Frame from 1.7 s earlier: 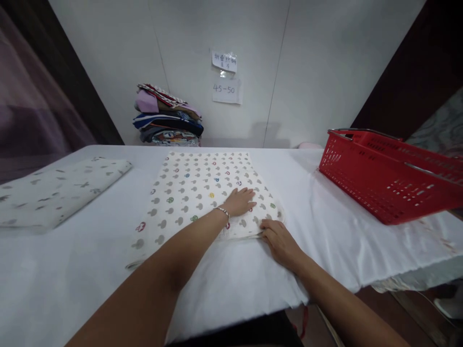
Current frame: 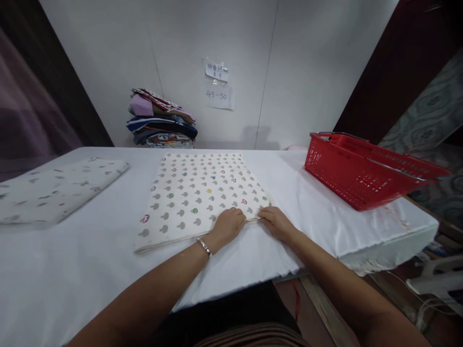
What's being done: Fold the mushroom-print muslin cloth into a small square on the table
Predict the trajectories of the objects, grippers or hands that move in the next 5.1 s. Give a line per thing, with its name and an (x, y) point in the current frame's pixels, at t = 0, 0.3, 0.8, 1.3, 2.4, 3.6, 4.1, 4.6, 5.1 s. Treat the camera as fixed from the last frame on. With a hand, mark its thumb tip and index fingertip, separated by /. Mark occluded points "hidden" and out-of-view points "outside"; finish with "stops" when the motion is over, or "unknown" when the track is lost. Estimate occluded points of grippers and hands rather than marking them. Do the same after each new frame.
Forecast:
left hand: (247, 221)/(243, 225) (247, 219)/(243, 223) (245, 221)/(250, 222) (248, 221)/(247, 224) (249, 219)/(253, 220) (245, 222)/(248, 222) (224, 225)/(227, 230) (225, 225)/(226, 233) (225, 228)/(230, 230)

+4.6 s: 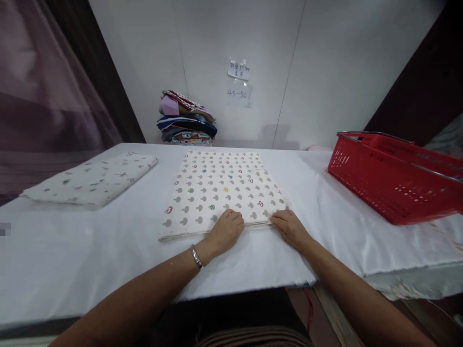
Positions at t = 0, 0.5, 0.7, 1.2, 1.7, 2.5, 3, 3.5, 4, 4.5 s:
left hand: (240, 224)/(240, 231) (240, 226)/(245, 229) (244, 225)/(247, 227) (255, 226)/(254, 232) (257, 226)/(258, 229) (251, 225)/(254, 228) (245, 227)/(249, 228) (220, 233)/(223, 230) (226, 230)/(226, 229) (225, 223)/(223, 227)
right hand: (275, 223)/(269, 222) (274, 223)/(269, 224) (274, 224)/(269, 223) (272, 224)/(269, 224) (272, 228)/(268, 222) (271, 225)/(267, 222) (264, 225)/(259, 225) stops

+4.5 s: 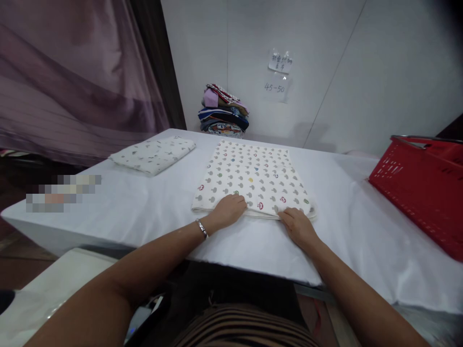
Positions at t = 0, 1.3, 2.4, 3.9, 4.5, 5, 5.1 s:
left hand: (246, 207)/(244, 211) (248, 213)/(250, 214) (246, 214)/(246, 218) (247, 216)/(248, 217) (231, 217)/(233, 212) (206, 209)/(210, 209) (207, 207)/(210, 207)
right hand: (282, 217)/(277, 216) (283, 217)/(277, 216) (282, 218)/(277, 216) (271, 218)/(266, 215) (254, 216)/(252, 216) stops

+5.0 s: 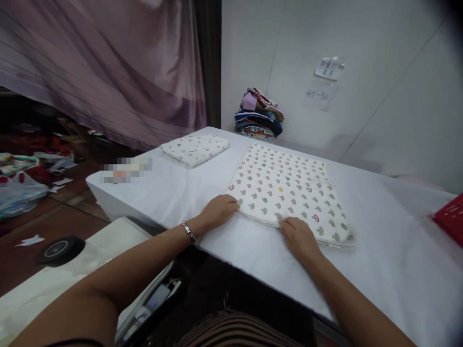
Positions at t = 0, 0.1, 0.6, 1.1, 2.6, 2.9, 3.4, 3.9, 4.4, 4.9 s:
left hand: (236, 209)/(239, 209) (237, 207)/(239, 208) (249, 216)/(249, 219) (251, 216)/(251, 218) (254, 218)/(254, 219) (256, 219)/(257, 217) (255, 216)/(260, 217) (254, 218)/(252, 219) stops

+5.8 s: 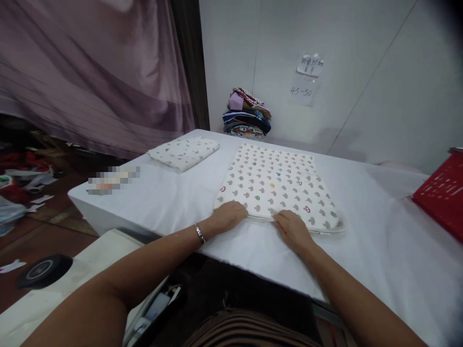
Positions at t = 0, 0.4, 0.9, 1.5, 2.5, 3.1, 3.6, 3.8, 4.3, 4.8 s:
left hand: (247, 215)/(245, 219) (246, 214)/(245, 219) (244, 215)/(247, 218) (243, 215)/(245, 218) (247, 215)/(248, 217) (248, 215)/(244, 220) (247, 220)/(244, 221) (245, 219)/(243, 221) (239, 216)/(243, 220) (238, 217)/(243, 214)
right hand: (276, 221)/(273, 219) (276, 221)/(272, 219) (275, 221)/(272, 219) (276, 221)/(273, 220) (276, 221)/(273, 219) (276, 221)/(273, 219) (277, 221)/(273, 219) (277, 221)/(274, 219) (276, 224)/(272, 225) (255, 219)/(251, 218)

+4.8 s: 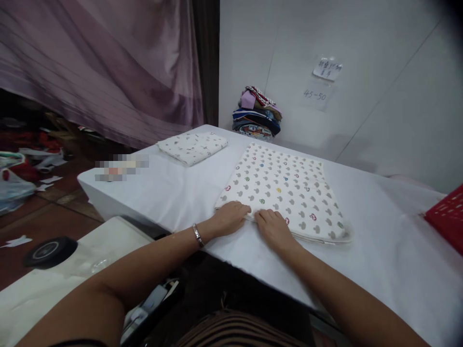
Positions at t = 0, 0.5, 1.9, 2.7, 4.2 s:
left hand: (243, 218)/(248, 215) (224, 213)/(226, 211) (207, 212)/(217, 212) (233, 210)/(241, 199) (345, 225)/(339, 228)
right hand: (260, 222)/(256, 220) (253, 219)/(248, 219) (251, 222)/(245, 222) (245, 220)/(246, 220) (349, 226)/(343, 230)

